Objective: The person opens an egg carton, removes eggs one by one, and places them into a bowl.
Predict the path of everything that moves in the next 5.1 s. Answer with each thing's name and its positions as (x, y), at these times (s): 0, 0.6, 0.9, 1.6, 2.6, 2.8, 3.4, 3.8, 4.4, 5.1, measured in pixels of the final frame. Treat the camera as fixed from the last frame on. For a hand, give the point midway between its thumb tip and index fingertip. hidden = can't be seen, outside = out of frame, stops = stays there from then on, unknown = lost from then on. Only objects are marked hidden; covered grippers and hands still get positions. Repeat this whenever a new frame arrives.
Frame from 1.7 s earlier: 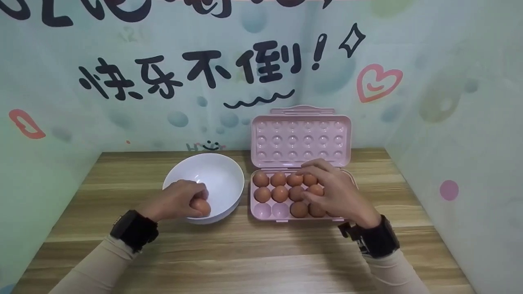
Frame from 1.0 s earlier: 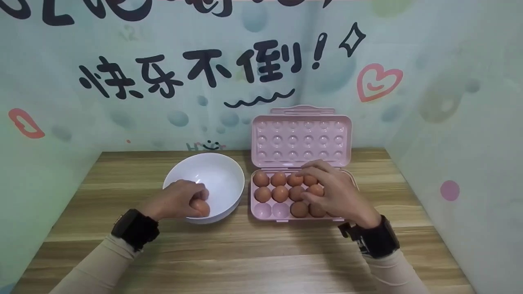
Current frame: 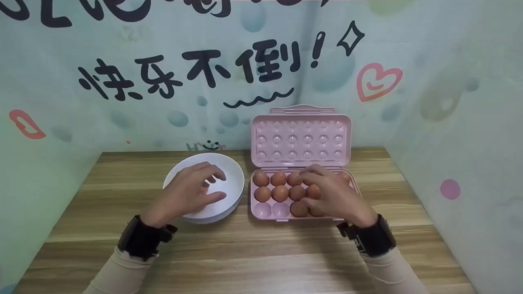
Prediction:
brown egg: (299, 209) (299, 209) (299, 210) (299, 209) (291, 187) (287, 186) (280, 189) (273, 184) (234, 176) (216, 194)
left hand: (223, 183) (259, 185) (263, 188) (262, 188) (267, 182) (272, 183) (279, 184) (273, 179) (235, 172) (215, 188)
right hand: (297, 185) (295, 198) (292, 202) (298, 202) (289, 182) (287, 180) (282, 182) (288, 178) (300, 174) (299, 175)

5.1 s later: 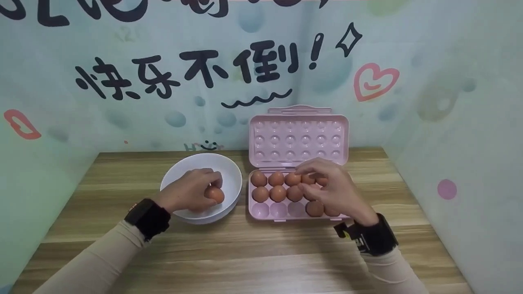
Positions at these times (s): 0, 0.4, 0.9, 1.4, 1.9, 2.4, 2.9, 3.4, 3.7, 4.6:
brown egg: (315, 208) (315, 208) (315, 208) (315, 208) (315, 208) (315, 208) (315, 208) (314, 208) (314, 208) (312, 196)
left hand: (213, 189) (215, 193) (213, 194) (216, 191) (236, 183) (261, 189) (269, 190) (271, 193) (272, 194) (269, 188)
right hand: (296, 176) (297, 176) (296, 176) (299, 181) (308, 186) (309, 197) (311, 202) unknown

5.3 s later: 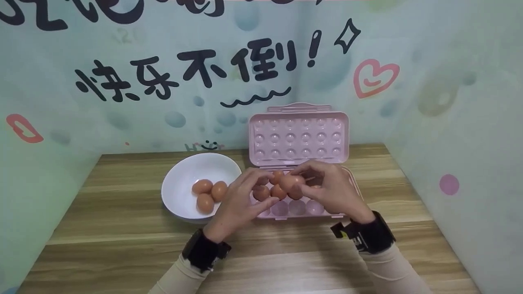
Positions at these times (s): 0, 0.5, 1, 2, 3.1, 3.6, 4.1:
brown egg: (292, 183) (280, 190) (275, 190) (192, 190) (189, 206) (190, 208) (191, 200)
left hand: (275, 182) (279, 186) (273, 183) (194, 186) (190, 200) (193, 201) (199, 186)
right hand: (292, 176) (280, 181) (281, 181) (310, 176) (326, 185) stops

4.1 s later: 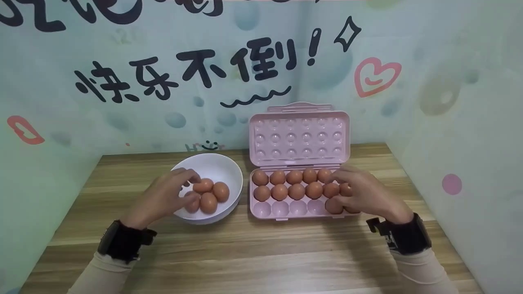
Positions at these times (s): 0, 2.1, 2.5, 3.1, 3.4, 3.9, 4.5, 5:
brown egg: (334, 206) (334, 205) (333, 205) (332, 205) (331, 203) (317, 194) (292, 200) (285, 200)
left hand: (199, 186) (271, 192) (271, 193) (270, 193) (270, 193) (274, 190) (287, 195) (285, 194)
right hand: (329, 187) (333, 199) (329, 201) (334, 199) (334, 199) (313, 189) (293, 193) (293, 194)

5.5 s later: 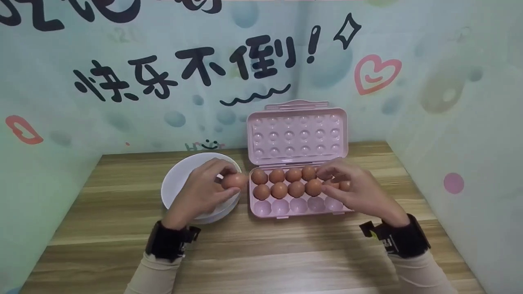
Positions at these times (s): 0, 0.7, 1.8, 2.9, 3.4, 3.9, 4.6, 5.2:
brown egg: (234, 181) (212, 200) (212, 206) hidden (213, 207) stops
brown egg: (354, 201) (354, 201) (354, 201) (353, 200) (352, 200) (352, 200) (297, 192) (280, 208)
left hand: (236, 176) (212, 194) (217, 196) (256, 190) (267, 197) (269, 198) (272, 196) (279, 204)
right hand: (317, 177) (335, 175) (344, 178) (348, 193) (352, 193) (353, 193) (297, 185) (282, 201)

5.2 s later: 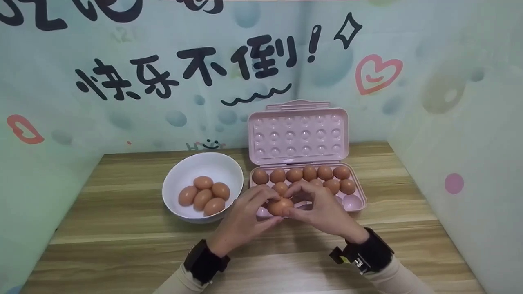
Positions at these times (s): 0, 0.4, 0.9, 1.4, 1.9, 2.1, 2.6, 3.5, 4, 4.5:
brown egg: (280, 207) (266, 202) (215, 193) (193, 204) (191, 208) (192, 208) (192, 208) hidden hidden hidden
left hand: (280, 203) (266, 197) (214, 189) (199, 196) (193, 202) (194, 202) (199, 194) (241, 195) (243, 196) (242, 192)
right hand: (282, 200) (290, 193) (302, 179) (305, 179) (305, 181) (305, 181) (295, 182) (262, 188) (258, 190) (261, 180)

